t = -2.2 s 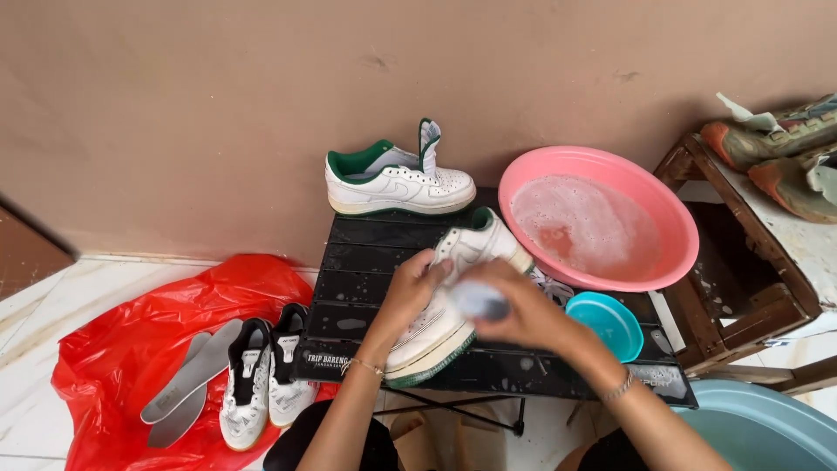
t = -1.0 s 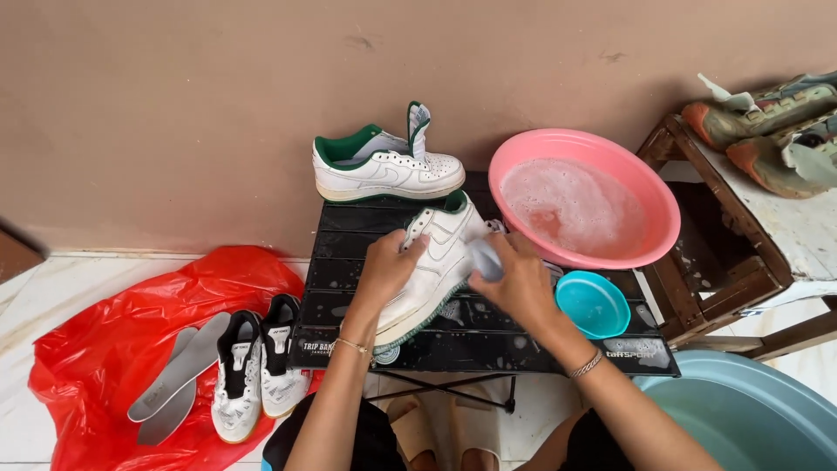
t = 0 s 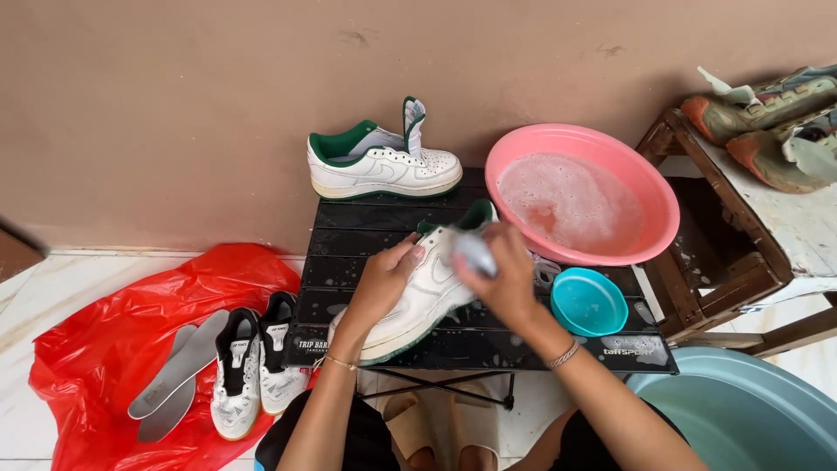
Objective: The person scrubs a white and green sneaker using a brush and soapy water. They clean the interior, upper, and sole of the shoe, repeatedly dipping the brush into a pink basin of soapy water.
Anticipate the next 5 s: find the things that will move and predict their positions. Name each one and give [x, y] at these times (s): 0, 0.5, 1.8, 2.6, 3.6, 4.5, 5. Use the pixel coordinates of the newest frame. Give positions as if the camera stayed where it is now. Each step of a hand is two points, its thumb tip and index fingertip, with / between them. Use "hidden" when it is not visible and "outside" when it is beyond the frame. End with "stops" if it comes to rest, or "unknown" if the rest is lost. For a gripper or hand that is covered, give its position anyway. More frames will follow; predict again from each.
white and green sneaker: [418, 285] [417, 286] [422, 284] [406, 290] [405, 276] [405, 272] [406, 285]
pale blue scrub brush: [471, 254] [469, 266] [477, 252] [449, 291] [458, 271] [470, 263] [495, 230]
left hand: [421, 250]/[431, 254] [425, 246]/[432, 248] [439, 249]/[442, 246] [410, 251]/[422, 245] [403, 229]/[410, 229] [398, 232]/[407, 232] [431, 245]/[437, 256]
right hand: [456, 253]/[476, 245] [449, 267]/[470, 251] [464, 247]/[483, 251] [429, 288]/[457, 300] [435, 277]/[448, 267] [446, 265]/[458, 260] [484, 226]/[498, 238]

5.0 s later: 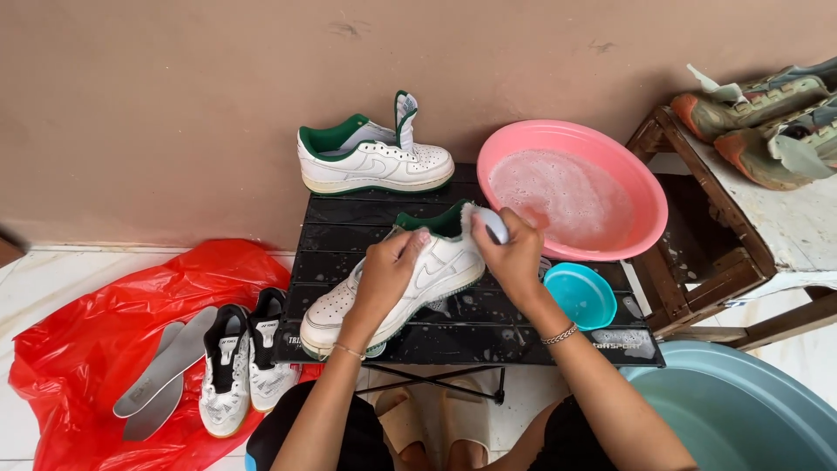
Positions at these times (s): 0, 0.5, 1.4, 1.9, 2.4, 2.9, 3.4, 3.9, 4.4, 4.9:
white and green sneaker: [398, 280] [389, 275] [385, 272] [373, 266] [372, 270] [370, 269] [400, 241] [401, 241] [387, 275] [385, 274]
pale blue scrub brush: [488, 225] [500, 232] [492, 267] [482, 270] [468, 295] [488, 265] [489, 283] [508, 263] [513, 268] [482, 289]
left hand: [424, 240]/[429, 251] [409, 237]/[400, 263] [475, 280]/[468, 274] [462, 291]/[456, 274] [451, 298]/[455, 277] [462, 301]/[449, 290] [447, 247]/[437, 237] [464, 246]/[449, 246] [463, 321]/[469, 299] [479, 321]/[459, 310]
right hand: [476, 221]/[490, 233] [492, 224]/[504, 241] [471, 272]/[483, 268] [470, 267]/[488, 273] [448, 292]/[463, 298] [475, 262]/[485, 267] [473, 279]/[486, 283] [497, 255]/[504, 263] [501, 256]/[508, 263] [465, 296]/[497, 299]

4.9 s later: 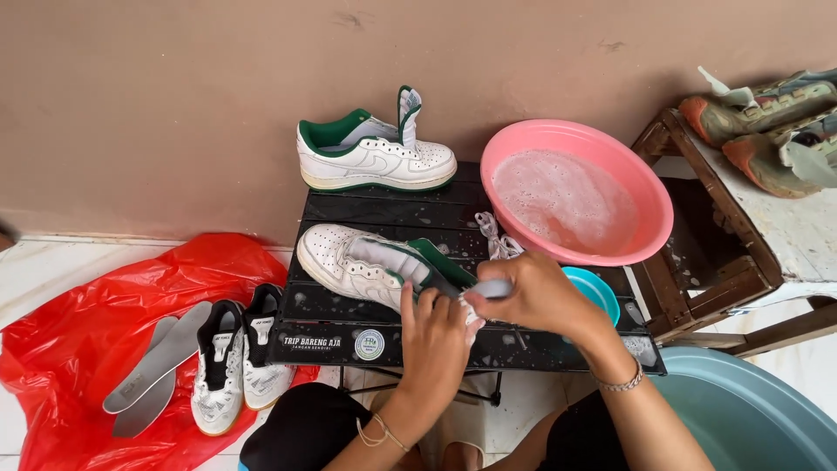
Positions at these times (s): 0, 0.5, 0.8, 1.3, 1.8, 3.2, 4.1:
white and green sneaker: [385, 272] [387, 264] [386, 262] [413, 283] [424, 261] stops
pale blue scrub brush: [485, 292] [502, 270] [481, 277] [485, 296] [466, 281] [446, 273] [486, 239]
left hand: [480, 323]/[460, 312] [454, 289]/[454, 279] [438, 275]/[435, 275] [418, 276]/[411, 287] [388, 247]/[393, 259] [403, 277]/[380, 274] [385, 268]/[388, 250]
right hand: [467, 298]/[501, 302] [484, 264]/[494, 271] [467, 271]/[484, 286] [461, 290]/[480, 300] [441, 277]/[456, 280] [429, 279]/[437, 278] [467, 239]/[475, 240]

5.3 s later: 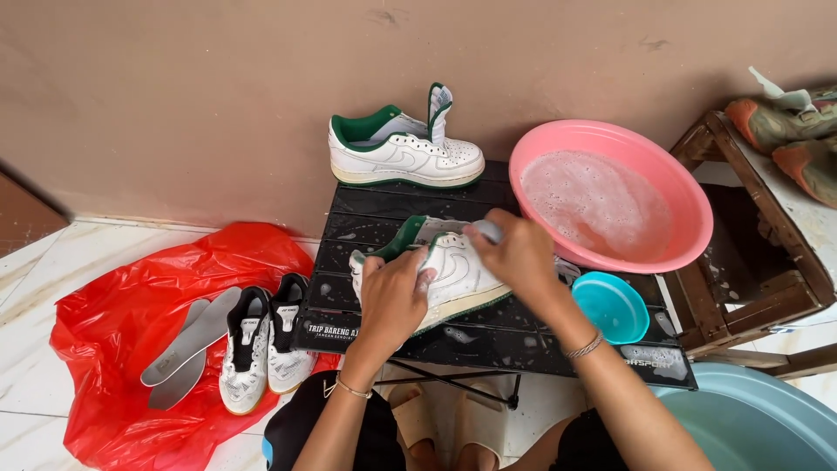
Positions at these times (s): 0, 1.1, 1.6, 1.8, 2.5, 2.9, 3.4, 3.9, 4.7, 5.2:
white and green sneaker: [438, 272] [426, 258] [429, 253] [431, 251] [435, 254] [435, 257] [435, 258] [439, 263] [429, 270] [433, 270]
pale blue scrub brush: [484, 233] [454, 265] [414, 320] [481, 246] [451, 275] [479, 255] [486, 236] [469, 250] [493, 258] [582, 207]
left hand: [432, 273]/[428, 254] [413, 242]/[407, 229] [415, 244]/[408, 230] [422, 244]/[415, 229] [426, 244]/[417, 230] [428, 245]/[420, 231] [438, 251]/[437, 234] [431, 266]/[432, 246] [405, 283]/[417, 263] [447, 279]/[428, 258]
right hand: [470, 234]/[483, 233] [440, 270]/[452, 262] [399, 333]/[404, 323] [463, 262]/[479, 252] [435, 285]/[445, 270] [462, 260]/[471, 255] [470, 229]/[475, 233] [453, 242]/[463, 247] [480, 256]/[489, 257] [568, 211]/[585, 201]

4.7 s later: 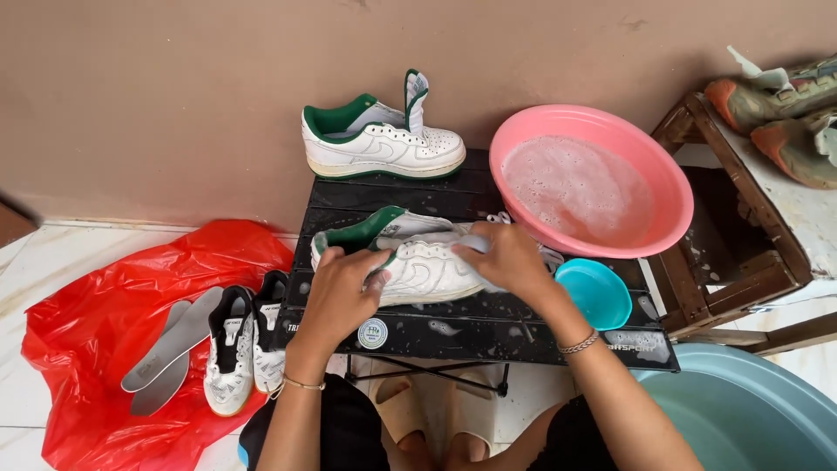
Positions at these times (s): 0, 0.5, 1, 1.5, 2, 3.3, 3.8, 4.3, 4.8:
white and green sneaker: [408, 262] [412, 261] [407, 260] [404, 264] [403, 264] [386, 249] [391, 257] [406, 267] [402, 259]
pale blue scrub brush: [473, 247] [563, 191] [476, 241] [486, 250] [455, 241] [457, 275] [453, 264] [541, 199] [482, 227]
left hand: [383, 276]/[396, 256] [426, 270]/[407, 250] [419, 259]/[411, 244] [415, 268]/[409, 250] [418, 265]/[413, 247] [386, 227]/[376, 226] [401, 231]/[390, 230] [390, 224]/[385, 222] [413, 329]/[372, 235]
right hand: [461, 245]/[469, 246] [548, 195]/[565, 185] [463, 244]/[475, 241] [468, 250]/[476, 246] [442, 248]/[455, 242] [445, 277]/[456, 274] [439, 264]/[451, 265] [525, 205]/[542, 196] [462, 240]/[470, 220]

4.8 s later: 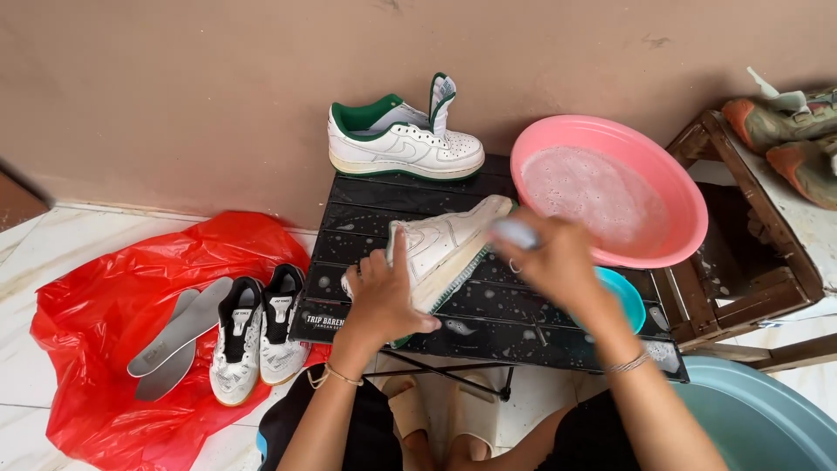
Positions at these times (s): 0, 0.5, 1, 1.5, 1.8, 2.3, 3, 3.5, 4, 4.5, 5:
white and green sneaker: [428, 259] [440, 258] [438, 261] [432, 254] [427, 253] [427, 260] [423, 256] [416, 262] [416, 263] [414, 262] [392, 260]
pale blue scrub brush: [510, 233] [443, 308] [505, 246] [526, 232] [514, 241] [588, 219] [484, 294] [510, 251] [512, 253] [503, 272] [466, 309]
left hand: [436, 329]/[399, 234] [429, 325]/[422, 232] [422, 327]/[429, 229] [399, 314]/[429, 224] [380, 306]/[410, 221] [436, 287]/[404, 234] [460, 307]/[463, 266] [459, 298]/[465, 266] [458, 300]/[466, 269] [459, 300]/[463, 264] [444, 252]/[434, 264]
right hand: [489, 244]/[498, 225] [423, 327]/[421, 315] [493, 256]/[496, 245] [512, 236]/[525, 232] [502, 242]/[511, 238] [573, 222]/[585, 215] [477, 306]/[483, 290] [501, 254]/[513, 245] [493, 248]/[502, 245] [492, 274]/[504, 272] [453, 310]/[461, 315]

